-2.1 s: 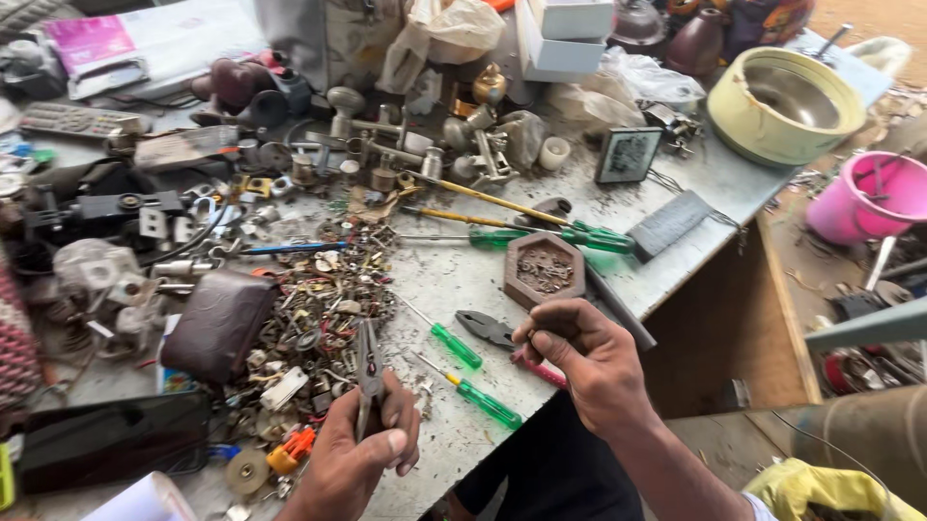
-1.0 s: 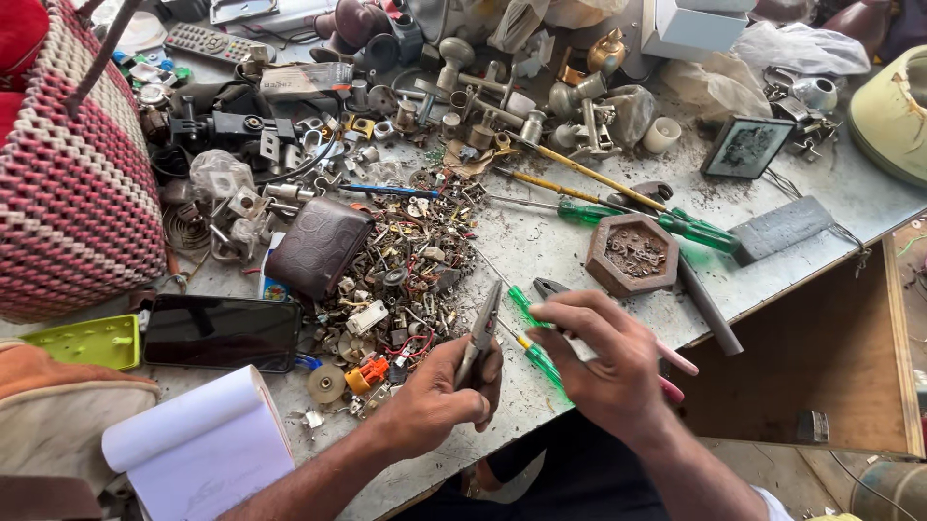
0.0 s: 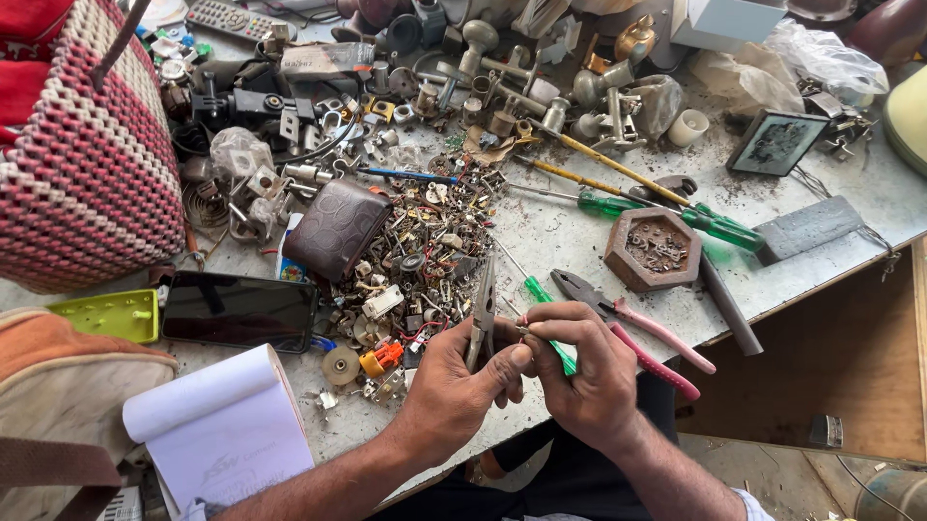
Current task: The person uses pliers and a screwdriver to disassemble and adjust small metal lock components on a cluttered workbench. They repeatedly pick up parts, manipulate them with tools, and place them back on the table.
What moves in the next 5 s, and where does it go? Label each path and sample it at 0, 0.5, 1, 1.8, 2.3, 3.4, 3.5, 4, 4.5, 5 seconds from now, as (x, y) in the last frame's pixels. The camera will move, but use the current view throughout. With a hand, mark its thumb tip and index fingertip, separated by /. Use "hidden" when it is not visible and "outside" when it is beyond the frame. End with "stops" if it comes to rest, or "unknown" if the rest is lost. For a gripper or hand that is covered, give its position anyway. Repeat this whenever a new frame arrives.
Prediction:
needle-nose pliers: (482, 313) (496, 322) (496, 324) (499, 328) (504, 322) (462, 308) (460, 307) (461, 306) (453, 312) (455, 315)
green screwdriver with yellow collar: (562, 355) (562, 355) (562, 355) (562, 355) hidden (553, 353) (552, 352) (592, 310) (611, 286) (611, 286)
small metal lock part: (521, 330) (523, 350) (527, 342) (526, 358) (526, 362) (489, 324) stops
left hand: (522, 351)/(525, 349) (517, 351)/(522, 359) (520, 360)/(519, 336) (522, 363)/(521, 352) (525, 362)/(515, 356) (486, 331)/(481, 327) (483, 328)/(480, 326) (483, 326)/(478, 325) (481, 324)/(472, 317) (488, 329)/(479, 321)
right hand: (528, 340)/(541, 329) (535, 356)/(529, 341) (543, 356)/(540, 338) (536, 360)/(536, 354) (539, 351)/(534, 352) (551, 345)/(536, 330) (555, 342)/(534, 325) (573, 320)/(583, 305) (518, 310)/(519, 305) (863, 125)/(859, 121)

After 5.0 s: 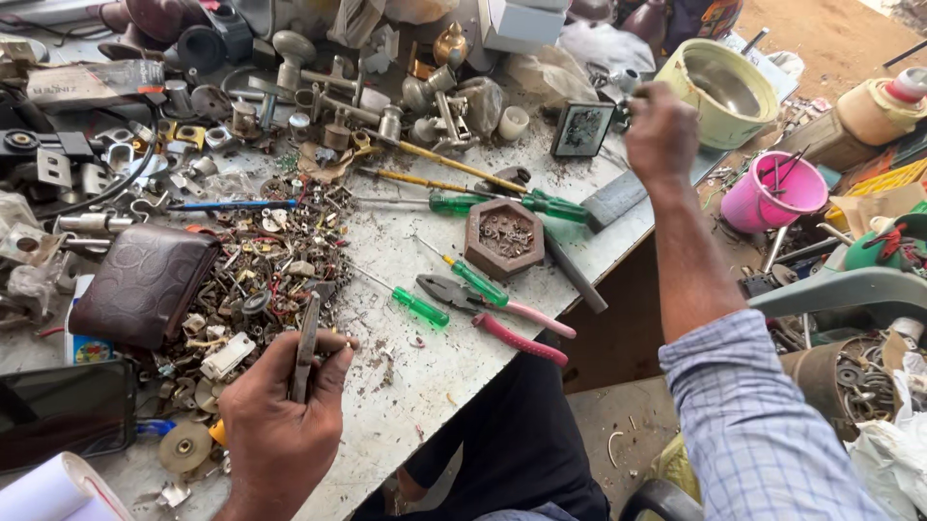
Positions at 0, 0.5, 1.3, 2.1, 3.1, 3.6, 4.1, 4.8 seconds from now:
needle-nose pliers: (307, 344) (308, 344) (301, 335) (308, 344) (296, 345) (298, 356) (339, 377) (401, 407)
small metal lock part: (355, 344) (348, 344) (335, 343) (341, 351) (339, 349) hidden hidden hidden
left hand: (349, 350)/(337, 344) (349, 352)/(341, 340) (339, 350)/(328, 347) (339, 355)/(330, 355) (343, 359)/(333, 351) (338, 349)/(329, 335) (396, 344)/(393, 331) (439, 403)/(440, 386)
right hand: (634, 100)/(631, 97) (586, 144)/(587, 136) (456, 351)/(414, 326) (465, 425)/(432, 420) (473, 411)/(464, 405) (594, 428)/(571, 427) (760, 434)/(750, 419) (650, 389)/(647, 371)

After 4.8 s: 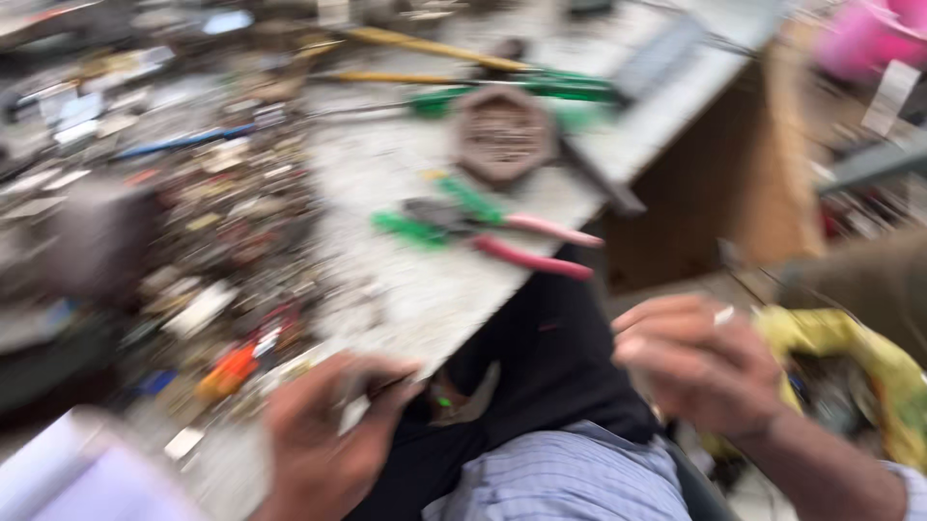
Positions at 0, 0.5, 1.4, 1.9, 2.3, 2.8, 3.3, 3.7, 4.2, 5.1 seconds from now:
needle-nose pliers: (359, 398) (312, 372) (269, 357) (255, 356) (251, 349) (251, 346) (269, 342) (270, 343) (259, 353) (279, 333)
small metal lock part: hidden (365, 382) (376, 337) (380, 320) (331, 322) hidden hidden hidden hidden hidden
left hand: (405, 387)/(401, 371) (357, 397)/(344, 382) (314, 370)/(305, 361) (292, 369)/(294, 355) (287, 367)/(293, 354) (274, 369)/(285, 349) (299, 362)/(310, 343) (303, 357)/(316, 338) (285, 368)/(297, 352) (311, 366)/(295, 328)
right hand: (643, 357)/(635, 339) (383, 386)/(371, 374) (381, 339)/(373, 331) (387, 323)/(382, 311) (349, 330)/(336, 314) (346, 315)/(335, 306) (590, 31)/(599, 27) (592, 27)/(600, 25) (419, 289)/(400, 277) outside

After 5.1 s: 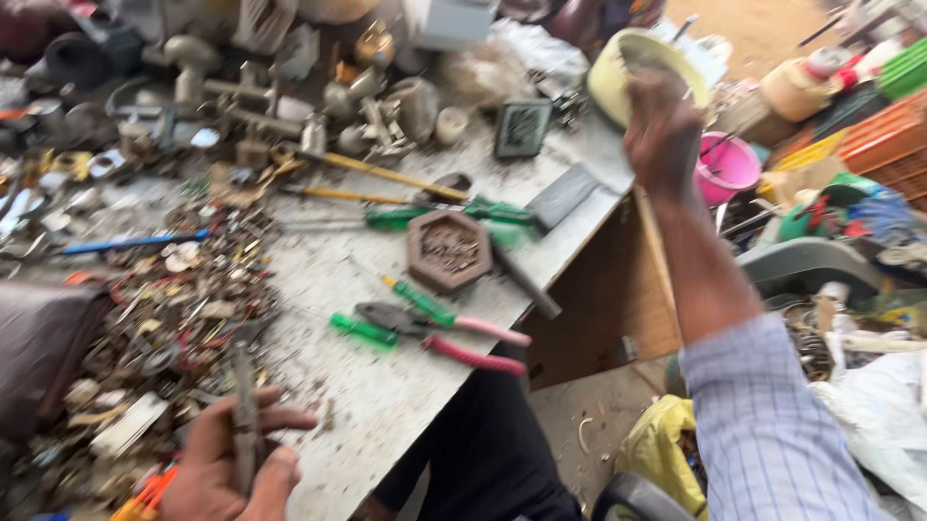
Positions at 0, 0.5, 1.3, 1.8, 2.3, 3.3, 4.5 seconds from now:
needle-nose pliers: (246, 412) (236, 404) (246, 398) (225, 394) (221, 389) (227, 392) (318, 401)
small brass lock part with screw: hidden hidden (313, 412) (320, 420) (323, 420) (322, 408) (382, 352)
left hand: (280, 447)/(264, 407) (256, 429)/(236, 397) (309, 429)/(280, 417) (304, 424)/(281, 425) (301, 421)/(278, 416) (308, 425)/(280, 420) (332, 442)/(336, 393)
right hand: (634, 94)/(632, 90) (625, 145)/(625, 142) (337, 407)/(332, 389) (336, 422)/(327, 408) (341, 414)/(333, 410) (345, 391)/(322, 402) (387, 363)/(388, 353)

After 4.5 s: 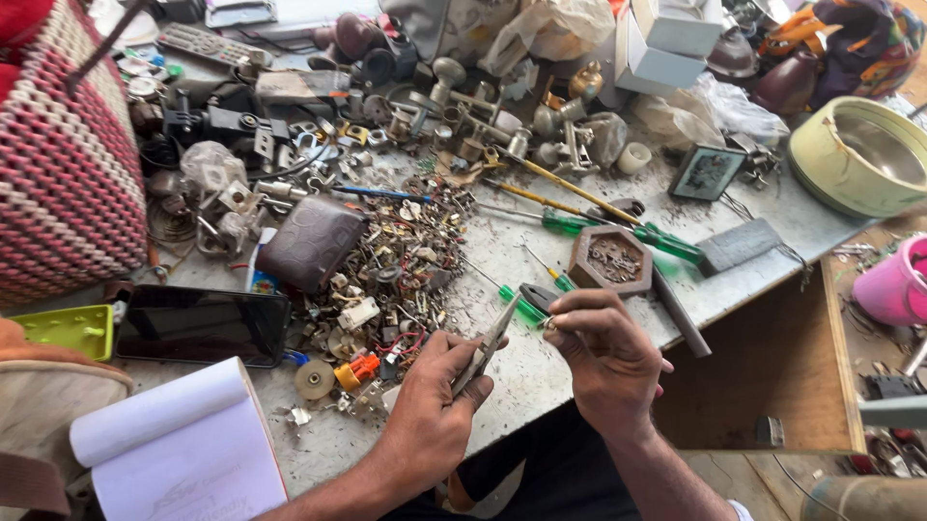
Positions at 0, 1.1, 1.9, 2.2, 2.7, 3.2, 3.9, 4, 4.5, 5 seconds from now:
needle-nose pliers: (487, 347) (505, 364) (503, 363) (504, 363) (507, 363) (506, 364) (474, 351) stops
small green screwdriver: (514, 300) (514, 300) (514, 300) (514, 300) (514, 300) (514, 300) (514, 300) (514, 300) (519, 306) (573, 327)
small brass lock part with screw: (549, 324) (540, 322) (529, 323) (523, 340) (522, 342) (521, 343) (479, 337) (473, 339) stops
left hand: (490, 382)/(500, 347) (503, 395)/(502, 372) (502, 394)/(507, 390) (503, 396)/(506, 394) (500, 399)/(505, 394) (507, 399)/(513, 407) (518, 414)/(483, 410) (515, 409)/(483, 404) (507, 405)/(481, 400) (515, 412)/(479, 413)
right hand: (549, 335)/(556, 325) (543, 334)/(548, 325) (526, 343)/(533, 333) (520, 358)/(527, 346) (519, 363)/(528, 350) (516, 360)/(527, 351) (571, 327)/(571, 313) (554, 336)/(553, 317) (524, 312)/(536, 300) (557, 338)/(571, 328)

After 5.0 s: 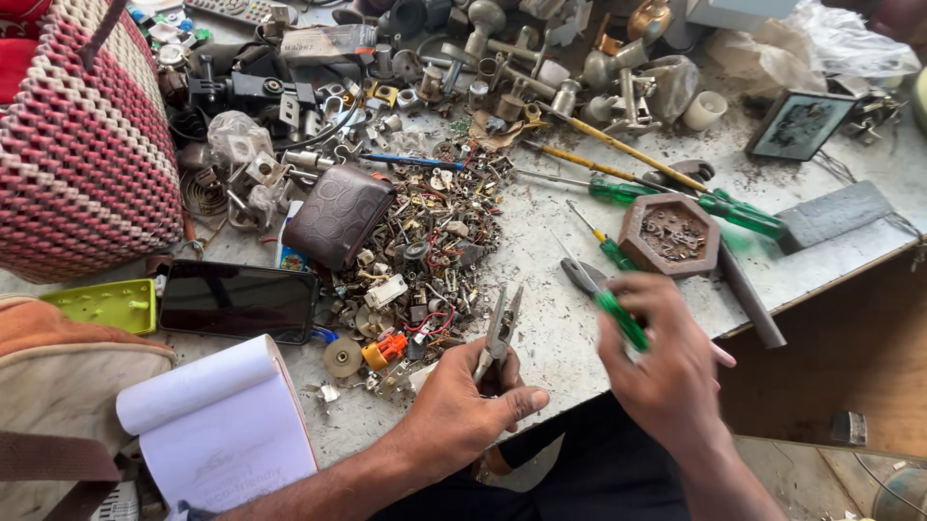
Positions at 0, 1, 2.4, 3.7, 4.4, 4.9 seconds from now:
small green screwdriver: (614, 313) (609, 379) (619, 383) (607, 371) (605, 362) (610, 341)
left hand: (547, 399)/(509, 397) (550, 403)/(505, 399) (526, 388)/(497, 374) (532, 382)/(502, 375) stops
right hand: (598, 321)/(614, 311) (601, 394)/(608, 375) (632, 403)/(584, 362) (577, 378)/(587, 355) (585, 375)/(590, 346) (591, 338)/(598, 329)

